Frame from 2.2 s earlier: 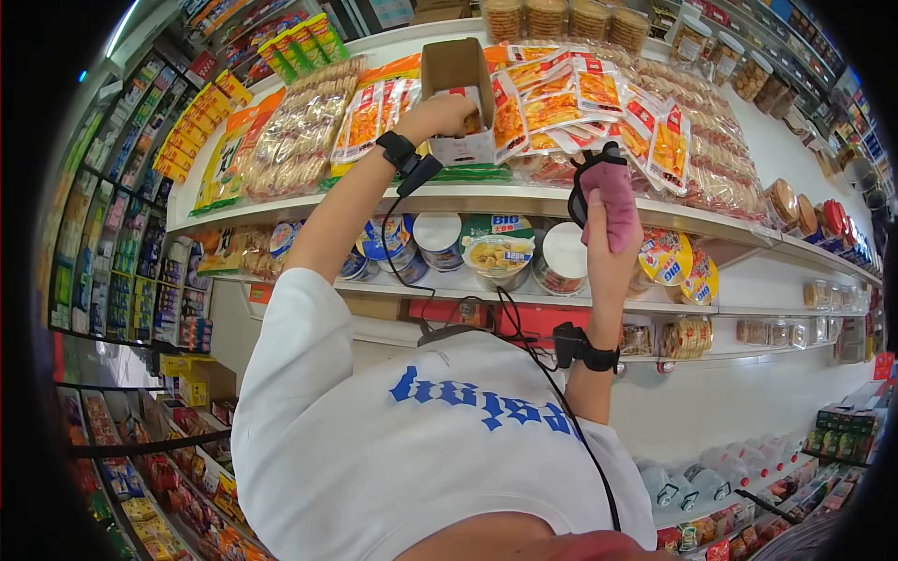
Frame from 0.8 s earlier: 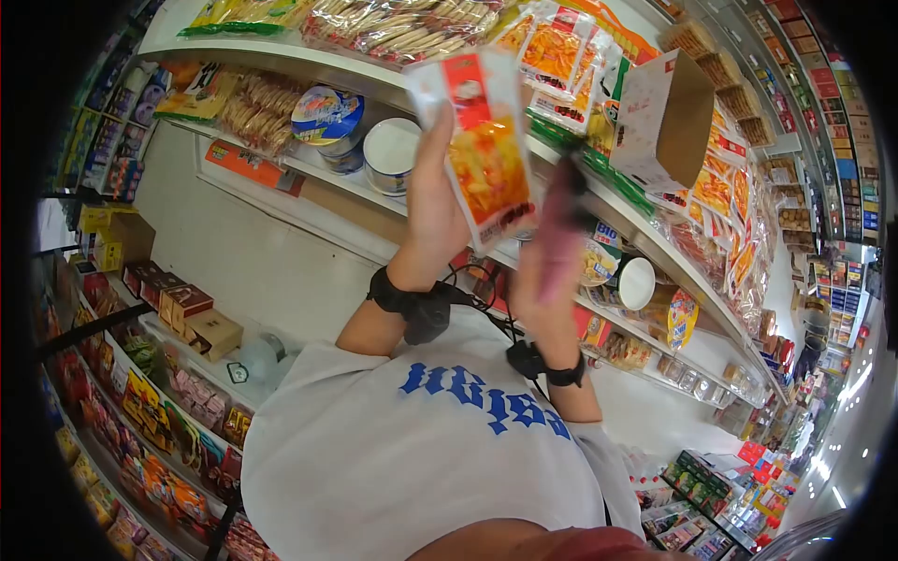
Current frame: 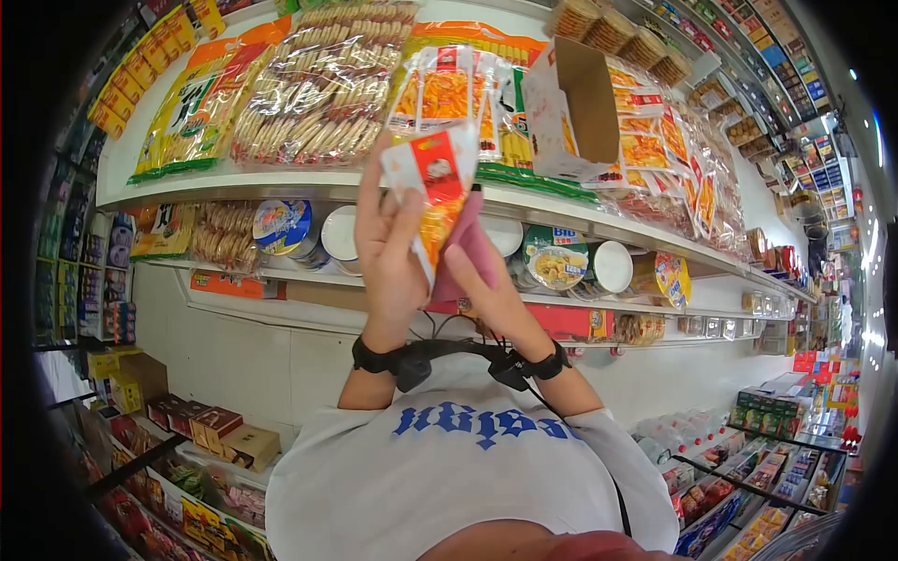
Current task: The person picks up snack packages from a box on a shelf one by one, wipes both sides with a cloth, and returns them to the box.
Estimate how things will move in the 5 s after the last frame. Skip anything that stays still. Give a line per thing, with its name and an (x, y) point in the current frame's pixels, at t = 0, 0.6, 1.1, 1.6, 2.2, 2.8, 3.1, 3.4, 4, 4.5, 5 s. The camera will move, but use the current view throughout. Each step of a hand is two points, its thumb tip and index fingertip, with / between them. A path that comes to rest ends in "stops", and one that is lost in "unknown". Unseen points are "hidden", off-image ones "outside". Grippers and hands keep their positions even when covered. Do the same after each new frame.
pink cloth with black trim: (466, 252) (610, 262) (634, 276) (686, 260) (703, 217) (678, 241) (640, 224) (632, 234) (626, 242) (615, 223) (644, 219)
orange and white snack packet: (435, 196) (620, 177) (620, 185) (660, 201) hidden hidden hidden hidden hidden hidden hidden
orange and white snack packet: hidden hidden hidden hidden hidden (585, 136) (574, 120) (568, 124) (594, 169) (500, 168) (603, 254)
left hand: (413, 193)/(382, 143) (583, 228)/(593, 197) (609, 202)/(613, 183) (665, 223)/(653, 197) (578, 143)/(574, 124) (608, 114)/(607, 96) (560, 145)/(562, 127) (561, 145)/(563, 121) (592, 228)/(575, 115) (471, 153)/(478, 119) (610, 218)/(614, 189)
right hand: (441, 251)/(437, 221) (607, 281)/(622, 215) (627, 289)/(646, 247) (676, 254)/(676, 243) (709, 211)/(704, 199) (692, 239)/(683, 220) (653, 219)/(644, 199) (645, 228)/(641, 210) (609, 219)/(624, 191) (603, 233)/(609, 205) (630, 247)/(646, 202)

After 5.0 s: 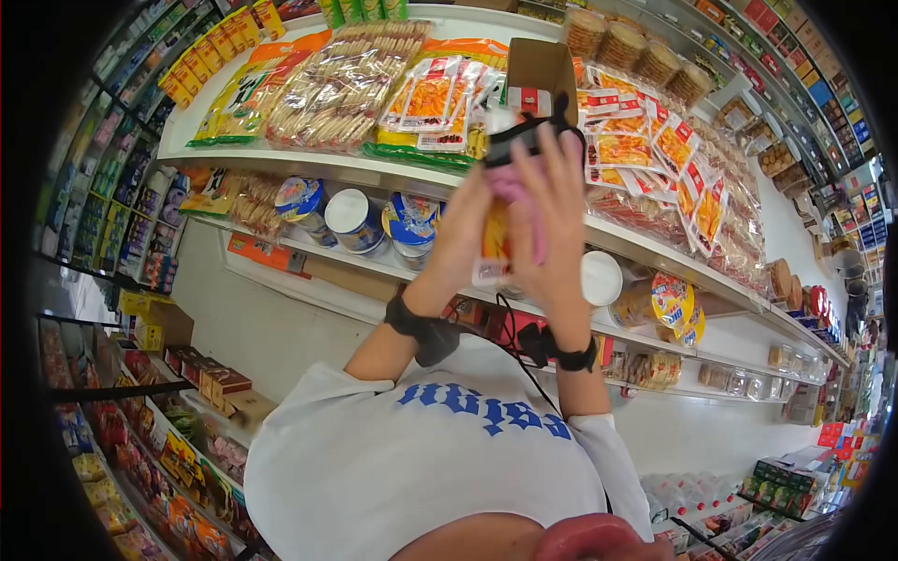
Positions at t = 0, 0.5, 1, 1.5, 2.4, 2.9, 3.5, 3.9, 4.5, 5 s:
pink cloth with black trim: (526, 168) (629, 255) (644, 237) (593, 250) (367, 244) (358, 257) (645, 193) (645, 224) (613, 224) (451, 268)
orange and white snack packet: (494, 210) (591, 208) (598, 321) (541, 223) (328, 222) (329, 187) (635, 111) (607, 133) stops
orange and white snack packet: (529, 104) (529, 104) (529, 104) (529, 104) (529, 104) (529, 104) (529, 104) (530, 118) (628, 112) (369, 217)
left hand: (493, 171)/(518, 153) (600, 193)/(586, 156) (622, 237)/(631, 228) (568, 234)/(566, 200) (275, 235)/(300, 218) (286, 190)/(319, 161) (567, 111)/(564, 88) (523, 140)/(531, 121) (606, 169)/(620, 134) (373, 204)/(375, 173)
right hand: (515, 200)/(522, 150) (609, 254)/(611, 226) (630, 259)/(640, 209) (573, 274)/(564, 237) (339, 261)/(355, 220) (363, 292)/(347, 258) (659, 166)/(665, 152) (665, 210)/(658, 195) (645, 229)/(627, 205) (437, 246)/(437, 226)

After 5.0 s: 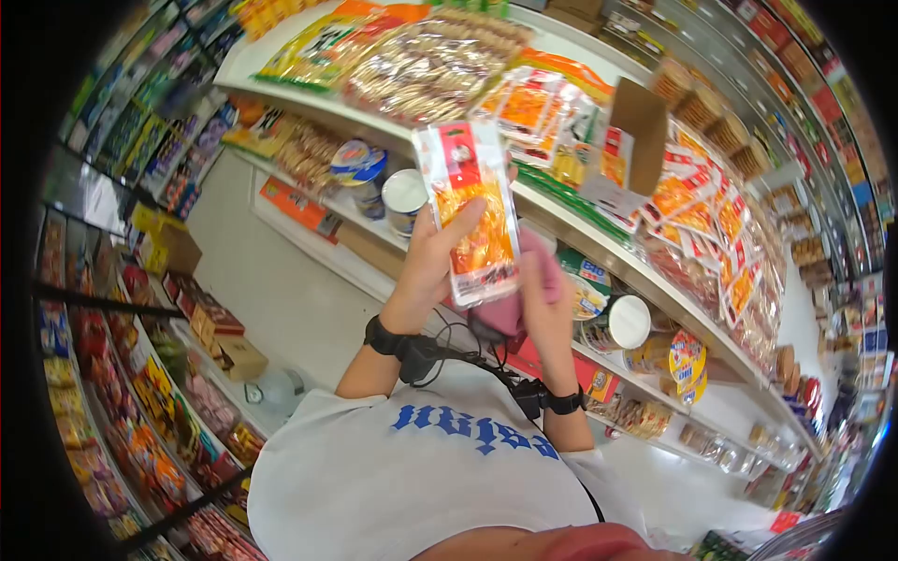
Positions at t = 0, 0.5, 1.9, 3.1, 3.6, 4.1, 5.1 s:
pink cloth with black trim: (526, 283) (402, 183) (622, 256) (752, 280) (712, 273) (703, 292) (448, 260)
orange and white snack packet: (470, 213) (392, 285) (580, 227) (778, 233) hidden hidden hidden
orange and white snack packet: (615, 157) (615, 157) (615, 157) (615, 157) (618, 158) (671, 134) (474, 207)
left hand: (481, 202)/(483, 170) (400, 223)/(436, 204) (573, 186)/(587, 171) (675, 166)/(684, 142) (607, 173)/(612, 157) (668, 141)/(684, 115) (434, 206)/(478, 206)
right hand: (522, 260)/(520, 239) (402, 210)/(404, 167) (596, 271)/(590, 253) (738, 272)/(753, 273) (704, 281)/(711, 271) (702, 298)/(703, 287) (424, 299)/(441, 245)

